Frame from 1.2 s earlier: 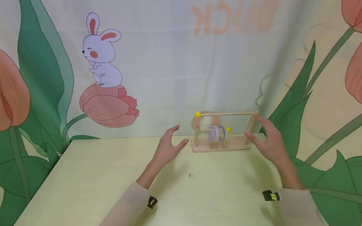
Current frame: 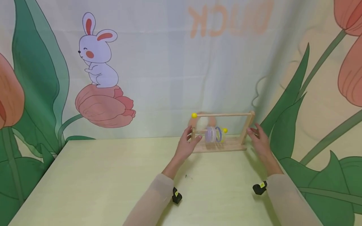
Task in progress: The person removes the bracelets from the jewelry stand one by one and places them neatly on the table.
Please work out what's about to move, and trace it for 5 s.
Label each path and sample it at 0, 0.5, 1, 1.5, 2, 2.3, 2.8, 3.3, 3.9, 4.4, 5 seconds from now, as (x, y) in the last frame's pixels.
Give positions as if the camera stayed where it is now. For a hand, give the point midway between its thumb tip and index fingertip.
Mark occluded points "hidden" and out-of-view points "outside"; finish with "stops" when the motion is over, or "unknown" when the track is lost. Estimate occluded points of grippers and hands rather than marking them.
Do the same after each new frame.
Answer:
wooden jewelry stand: (221, 134) (220, 134) (221, 133) (219, 133) (202, 133) (192, 136) (185, 139) stops
blue bracelet: (218, 134) (218, 134) (218, 134) (216, 133) (200, 134) (190, 136) (183, 139) stops
pale pink bracelet: (214, 134) (214, 134) (213, 134) (211, 134) (195, 134) (185, 136) (177, 139) stops
left hand: (195, 129) (194, 129) (194, 128) (191, 128) (176, 127) (166, 130) (159, 133) stops
right hand: (247, 125) (241, 126) (240, 126) (240, 125) (226, 126) (216, 129) (209, 131) (208, 131) (207, 132) (208, 132) (208, 142)

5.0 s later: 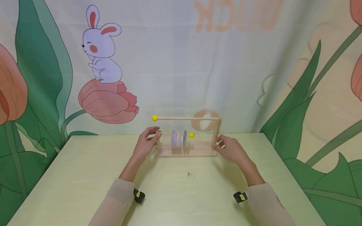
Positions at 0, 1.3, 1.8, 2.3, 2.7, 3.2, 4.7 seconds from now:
yellow bracelet: (187, 139) (187, 139) (187, 139) (187, 139) (188, 139) (189, 139) (192, 148)
right hand: (211, 141) (186, 132) (186, 134) (187, 136) (186, 136) (187, 136) (191, 145)

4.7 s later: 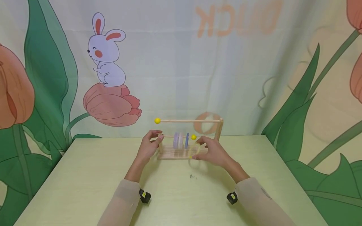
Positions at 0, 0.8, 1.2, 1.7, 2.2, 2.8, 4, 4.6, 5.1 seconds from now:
yellow bracelet: (195, 150) (177, 163) (174, 167) (173, 168) (172, 169) (169, 172) (170, 175) stops
right hand: (193, 147) (178, 158) (175, 161) (174, 162) (174, 163) (171, 166) (172, 170) stops

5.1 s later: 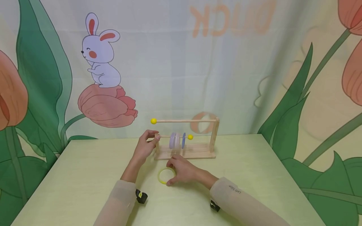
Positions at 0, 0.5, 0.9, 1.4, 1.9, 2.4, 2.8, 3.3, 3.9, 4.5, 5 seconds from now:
blue bracelet: (184, 140) (184, 140) (184, 140) (184, 140) (184, 140) (184, 141) (184, 140) (185, 140) (191, 141) (193, 148) (188, 156)
right hand: (169, 171) (171, 167) (176, 151) (183, 138) (182, 137) (182, 137) (182, 138) (184, 138) (189, 139) (191, 145) (188, 153)

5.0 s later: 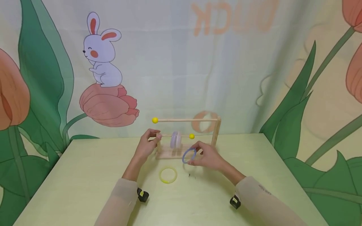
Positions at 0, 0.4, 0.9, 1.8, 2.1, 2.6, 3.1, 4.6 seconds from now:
blue bracelet: (189, 156) (188, 161) (188, 167) (186, 173) stops
right hand: (189, 152) (188, 158) (188, 163) (187, 167) (188, 168) (188, 169) (188, 170) (186, 135)

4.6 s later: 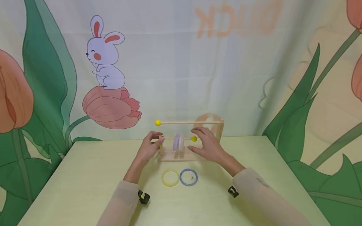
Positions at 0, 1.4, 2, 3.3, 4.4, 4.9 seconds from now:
right hand: (189, 137) (183, 139) stops

